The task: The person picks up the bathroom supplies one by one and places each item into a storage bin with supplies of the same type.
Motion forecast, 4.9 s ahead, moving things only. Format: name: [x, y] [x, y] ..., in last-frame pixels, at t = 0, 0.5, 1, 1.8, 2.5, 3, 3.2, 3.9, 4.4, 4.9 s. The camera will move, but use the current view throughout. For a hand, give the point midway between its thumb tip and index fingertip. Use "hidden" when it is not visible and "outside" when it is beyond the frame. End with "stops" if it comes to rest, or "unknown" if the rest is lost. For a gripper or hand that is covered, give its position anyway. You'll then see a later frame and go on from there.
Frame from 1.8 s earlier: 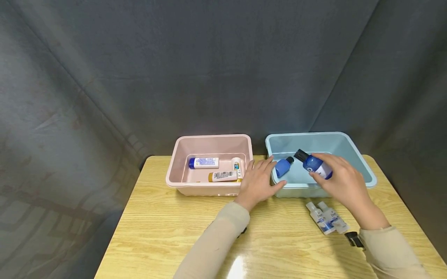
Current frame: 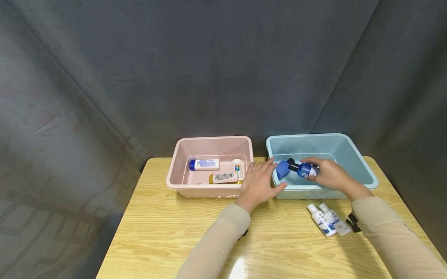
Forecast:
dark blue bottle with black cap: [306, 170] [305, 173] [302, 174] [300, 178] stops
right hand: [308, 171] [308, 174] [305, 176] [306, 175] [312, 167] [317, 166] [319, 168] [324, 182] [329, 194] [334, 204]

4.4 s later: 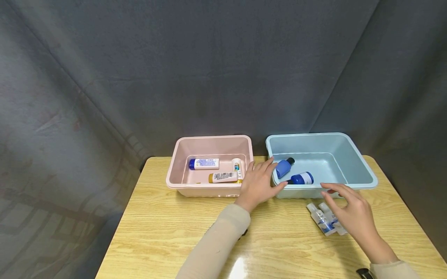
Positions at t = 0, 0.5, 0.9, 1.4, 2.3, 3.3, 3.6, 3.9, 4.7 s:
right hand: [328, 193] [334, 203] [333, 211] [329, 217] [323, 218] [318, 221] [318, 221] [320, 222] [331, 216]

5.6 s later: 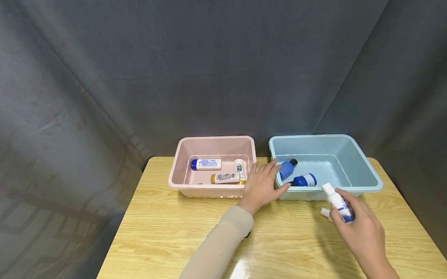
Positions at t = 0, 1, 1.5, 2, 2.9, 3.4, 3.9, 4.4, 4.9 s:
small white bottle with blue label: [339, 204] [327, 180] [322, 171] [319, 167] [311, 175] [318, 184] stops
right hand: [342, 202] [330, 180] [325, 172] [323, 169] [321, 169] [323, 168] [326, 167] [329, 171] [336, 177]

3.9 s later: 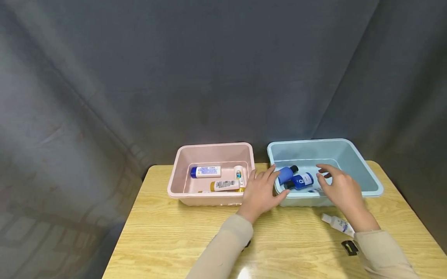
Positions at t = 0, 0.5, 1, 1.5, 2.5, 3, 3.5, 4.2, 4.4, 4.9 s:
right hand: [324, 172] [328, 176] [334, 182] [341, 191] [345, 219] [342, 224] [345, 223] [344, 221] [342, 222] [340, 226]

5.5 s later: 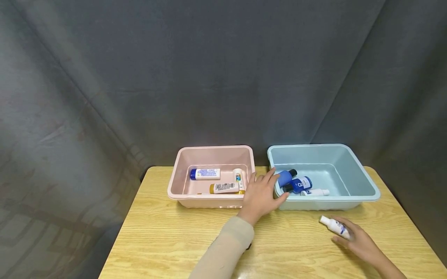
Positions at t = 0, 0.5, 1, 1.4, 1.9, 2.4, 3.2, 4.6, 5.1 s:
small white bottle with blue label: [336, 227] [337, 227] [340, 229] [346, 232] [348, 232] [354, 231] [366, 227] [353, 193] [340, 178]
right hand: [338, 230] [341, 231] [344, 230] [350, 232] [353, 232] [357, 231] [372, 227] [359, 192] [346, 176]

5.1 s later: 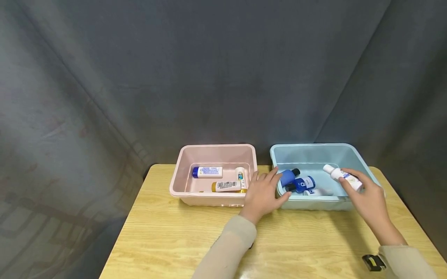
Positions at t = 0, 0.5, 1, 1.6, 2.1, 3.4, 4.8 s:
small white bottle with blue label: [343, 177] [340, 175] [340, 177] [337, 180] [333, 186] [335, 186] hidden
right hand: [349, 176] [346, 174] [345, 176] [340, 180] [339, 181] [339, 181] [345, 181]

